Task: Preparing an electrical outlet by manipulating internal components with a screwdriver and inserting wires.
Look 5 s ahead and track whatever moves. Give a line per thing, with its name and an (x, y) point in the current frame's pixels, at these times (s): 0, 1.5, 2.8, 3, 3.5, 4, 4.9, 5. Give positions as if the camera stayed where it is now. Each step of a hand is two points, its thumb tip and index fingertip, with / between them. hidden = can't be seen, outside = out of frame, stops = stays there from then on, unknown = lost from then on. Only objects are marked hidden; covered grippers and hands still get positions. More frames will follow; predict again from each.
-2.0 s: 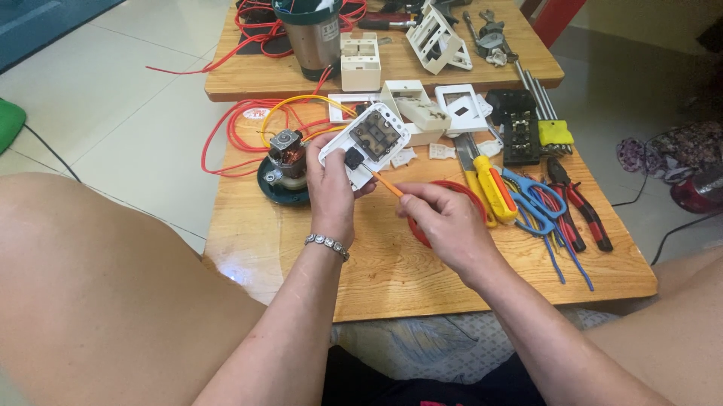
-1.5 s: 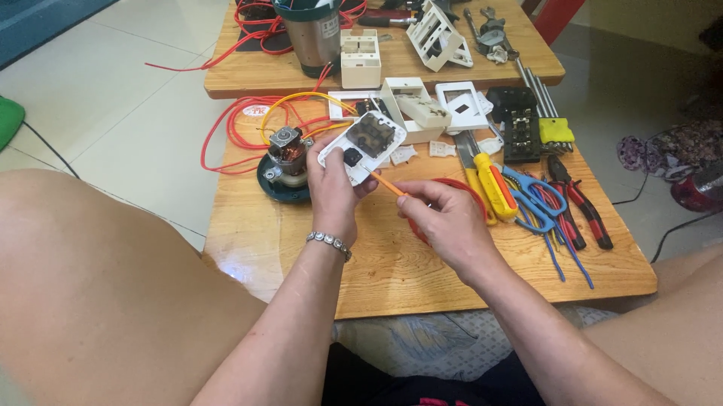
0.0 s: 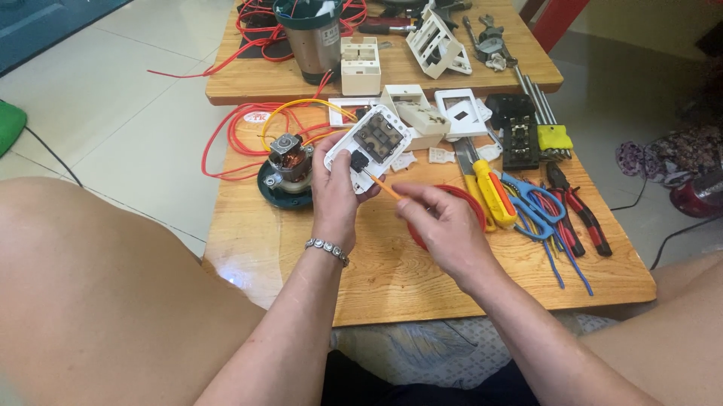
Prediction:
white outlet plate with dark terminal blocks: (369, 148) (371, 149) (358, 166) (371, 171) (391, 187) stops
orange screwdriver: (391, 192) (390, 193) (400, 245) stops
short blue wire: (569, 258) (569, 258) (569, 258) (569, 258) hidden hidden (567, 246) (563, 242)
left hand: (341, 150)/(343, 134) (344, 153)/(346, 135) (333, 160)/(336, 165) (344, 160)/(349, 168) (357, 170)/(367, 182) stops
right hand: (399, 209)/(393, 189) (400, 210)/(388, 193) (442, 193)/(442, 179) (477, 191)/(495, 169) (495, 182)/(498, 170) (543, 193)/(543, 186) (545, 199)/(546, 205) (555, 194)/(550, 196)

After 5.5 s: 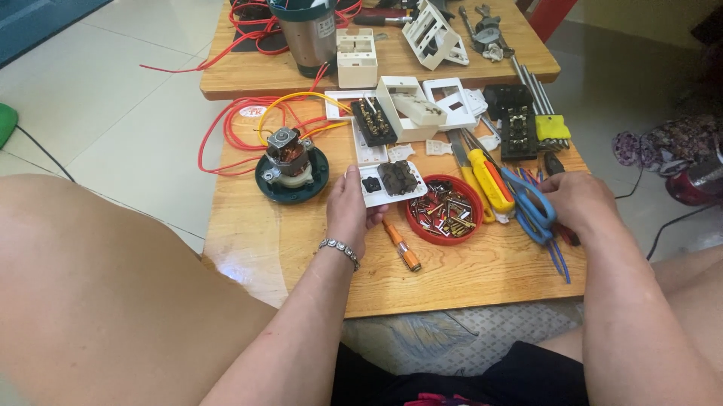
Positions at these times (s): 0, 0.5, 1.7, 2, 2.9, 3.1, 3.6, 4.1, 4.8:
white outlet plate with dark terminal blocks: (385, 183) (387, 182) (392, 185) (392, 184) (373, 172) (371, 171) (373, 176) (390, 202) (411, 217)
short blue wire: (555, 246) (540, 225) (534, 159) (563, 161) (505, 148) (480, 164) (488, 154) (491, 149) (444, 182)
short blue wire: (551, 250) (545, 247) (529, 156) (558, 161) (502, 148) (476, 164) (484, 154) (487, 149) (448, 186)
blue-handled scissors: (529, 201) (527, 201) (559, 202) stops
red round dish of screws: (444, 209) (444, 209) (444, 209) (444, 209) (444, 209) (444, 209) (456, 194) (452, 180) (441, 172)
left hand: (352, 167)/(368, 176) (352, 167)/(368, 175) (359, 167)/(375, 176) (358, 168)/(376, 176) (337, 161)/(349, 167) (335, 160)/(347, 167) (342, 160)/(352, 168) (371, 177)/(373, 187) (388, 189)/(384, 194)
right hand: (533, 205)/(538, 200) (543, 196)/(547, 194) (515, 181)/(531, 177) (547, 190)/(552, 189) (499, 184)/(511, 167) (466, 185)/(474, 182) (484, 182)/(489, 177) (486, 178)/(488, 170) (434, 212)/(445, 196)

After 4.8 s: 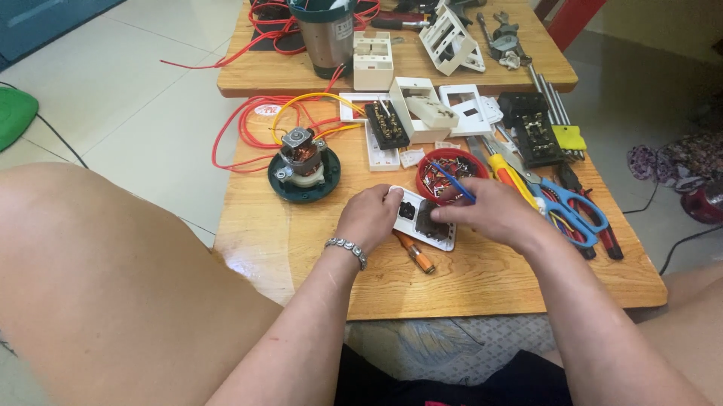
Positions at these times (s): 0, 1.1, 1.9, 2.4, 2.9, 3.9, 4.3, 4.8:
short blue wire: (456, 184) (432, 198) (443, 182) (457, 211) (444, 219) (374, 116) (376, 120) (401, 128)
short blue wire: (460, 188) (439, 196) (447, 181) (464, 208) (461, 220) (467, 212) (444, 177) (454, 178)
left hand: (398, 190)/(394, 195) (380, 204)/(388, 180) (378, 211)/(393, 188) (376, 209)/(385, 191) (416, 196)/(433, 172) (388, 164)/(394, 155) (384, 167)/(390, 153) (406, 180)/(413, 169)
right hand: (444, 214)/(455, 199) (439, 245)/(445, 210) (450, 191)/(448, 189) (445, 181)/(436, 166) (430, 186)/(441, 155) (433, 194)/(430, 183) (431, 215)/(433, 201) (450, 233)/(446, 202)

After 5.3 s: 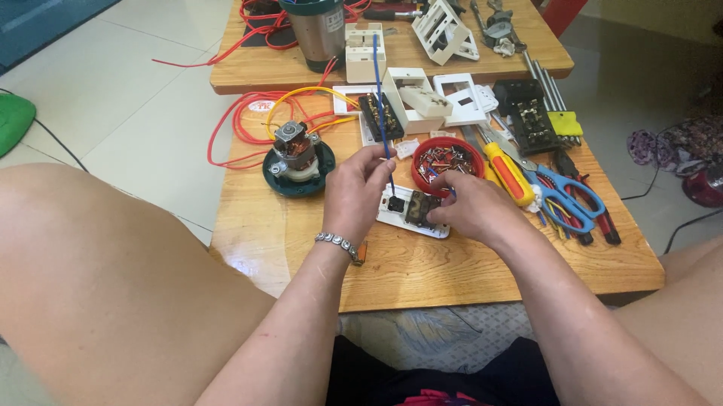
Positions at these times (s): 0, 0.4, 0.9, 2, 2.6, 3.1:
short blue wire: (382, 114) (386, 120) (354, 126) (366, 124) (367, 110) (380, 117)
short blue wire: (450, 194) (448, 191) (427, 154) (417, 156) (428, 165) (435, 170)
right hand: (439, 222)/(435, 191) (438, 221)/(435, 191) (416, 192)/(414, 184) (407, 197)/(410, 197) (409, 214)/(419, 198) (420, 225)/(424, 199)

